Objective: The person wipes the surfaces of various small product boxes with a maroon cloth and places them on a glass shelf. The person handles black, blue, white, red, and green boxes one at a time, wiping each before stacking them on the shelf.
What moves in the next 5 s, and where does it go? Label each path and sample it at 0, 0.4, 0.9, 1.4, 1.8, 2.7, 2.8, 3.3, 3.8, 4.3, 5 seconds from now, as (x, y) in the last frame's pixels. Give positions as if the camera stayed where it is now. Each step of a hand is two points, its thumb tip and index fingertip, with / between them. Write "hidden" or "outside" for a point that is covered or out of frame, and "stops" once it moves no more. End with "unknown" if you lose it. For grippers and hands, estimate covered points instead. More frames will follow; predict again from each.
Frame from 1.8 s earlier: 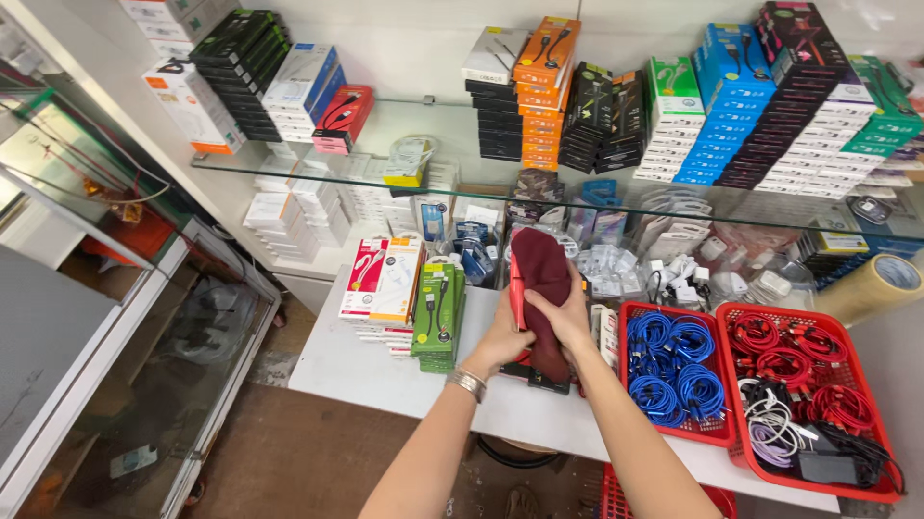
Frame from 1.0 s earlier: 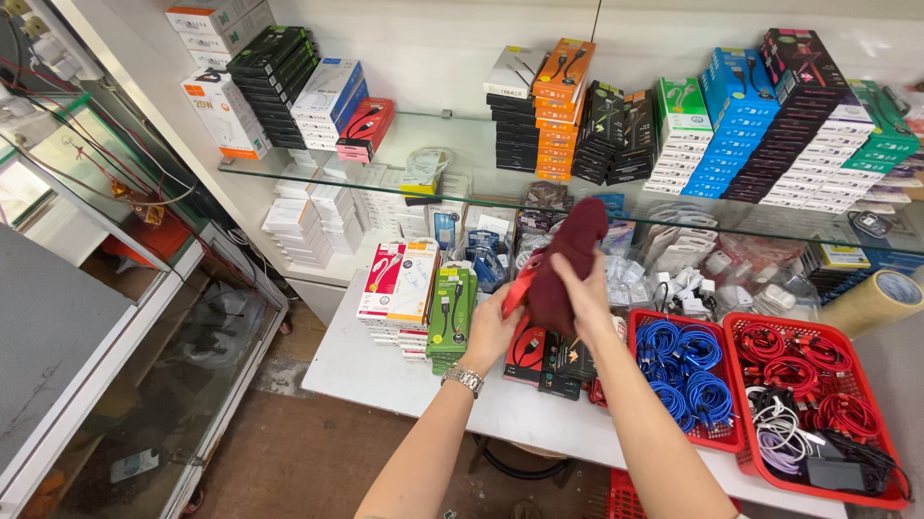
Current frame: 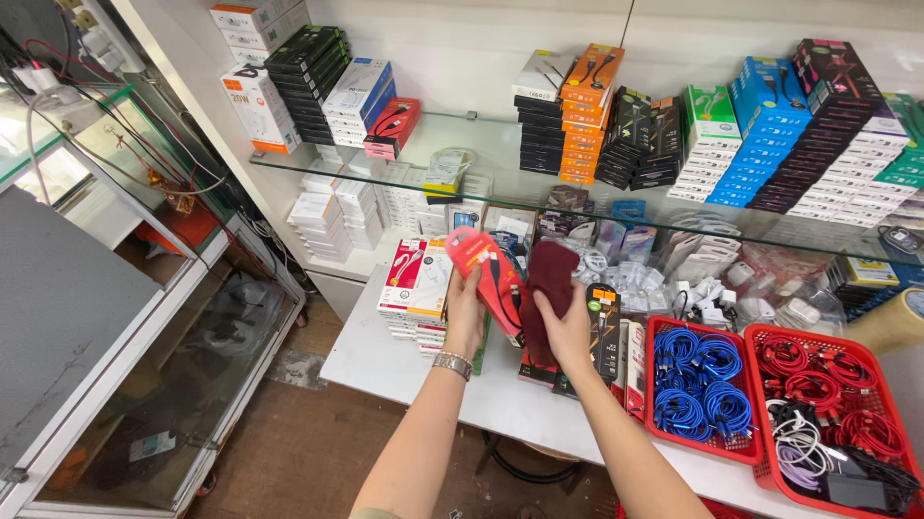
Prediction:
maroon cloth: (549, 288) (551, 306) (540, 283) (547, 289) (552, 273) (504, 275) (537, 272) (536, 286) (507, 332) (497, 341) (497, 341)
red cable box: (491, 283) (487, 274) (519, 290) (496, 293) (512, 301) (487, 324) (500, 299) (480, 264) (438, 264) (421, 184) (391, 116)
left hand: (478, 270)/(477, 253) (449, 249)/(464, 242) (524, 262)/(499, 247) (477, 260)/(498, 260) (483, 271)/(497, 267) (503, 285)/(500, 270) (503, 277)/(501, 266) (464, 240)/(464, 234) (450, 275)/(436, 267) (412, 204)/(400, 191) (389, 171)/(372, 142)
right hand: (532, 293)/(556, 275) (545, 292)/(564, 272) (530, 272)/(532, 248) (541, 280)/(549, 256) (562, 245)/(555, 235) (517, 259)/(522, 241) (543, 247)/(545, 236) (533, 276)/(544, 258) (505, 295)/(522, 290) (438, 221)/(439, 206) (394, 148)/(402, 134)

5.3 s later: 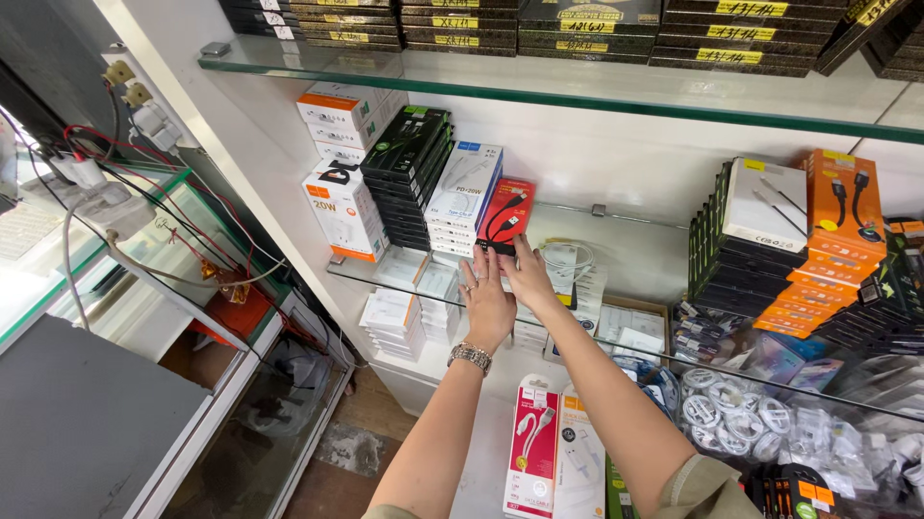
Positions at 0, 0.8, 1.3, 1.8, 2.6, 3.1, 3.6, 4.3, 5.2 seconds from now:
maroon cloth: outside outside outside (812, 475) (766, 463) (764, 458) (748, 457) (723, 465) (690, 454)
left hand: (507, 295)/(489, 249) (653, 403)/(656, 391) (692, 501)/(685, 482) (695, 498)/(656, 472) (755, 479)/(753, 454) outside/(715, 486) outside/(720, 508) (681, 499)/(681, 461) (667, 471)/(658, 429)
right hand: (503, 253)/(516, 226) (670, 384)/(660, 372) outside/(667, 494) (868, 495)/(844, 468) (792, 497)/(804, 462) (789, 457)/(793, 431) (766, 458)/(783, 426) outside/(739, 470) (717, 513)/(715, 462)

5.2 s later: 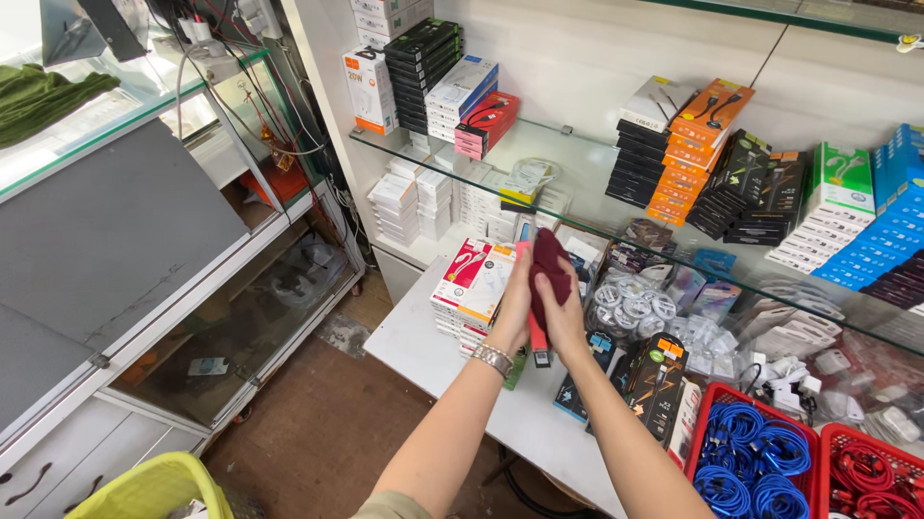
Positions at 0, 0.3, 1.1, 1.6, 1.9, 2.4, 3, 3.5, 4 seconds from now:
maroon cloth: (549, 271) (563, 303) (564, 279) (572, 293) (545, 271) (552, 266) (550, 392) (550, 392) hidden
red cable box: (533, 303) (519, 305) (512, 304) (508, 308) (525, 309) (547, 325) (506, 306) (490, 247) (479, 118)
left hand: (516, 253)/(529, 248) (501, 263)/(522, 261) (552, 323)/(525, 268) (549, 317)/(519, 269) (517, 252)/(530, 258) (533, 269)/(520, 262) (474, 270)/(495, 268) (451, 207)/(468, 212) (454, 140)/(449, 130)
right hand: (541, 282)/(555, 263) (553, 291)/(568, 274) (560, 253)/(580, 240) (582, 250)/(596, 247) (550, 265)/(548, 256) (547, 260)/(554, 244) (556, 318)/(558, 317) (506, 231)/(506, 240) (474, 148)/(488, 139)

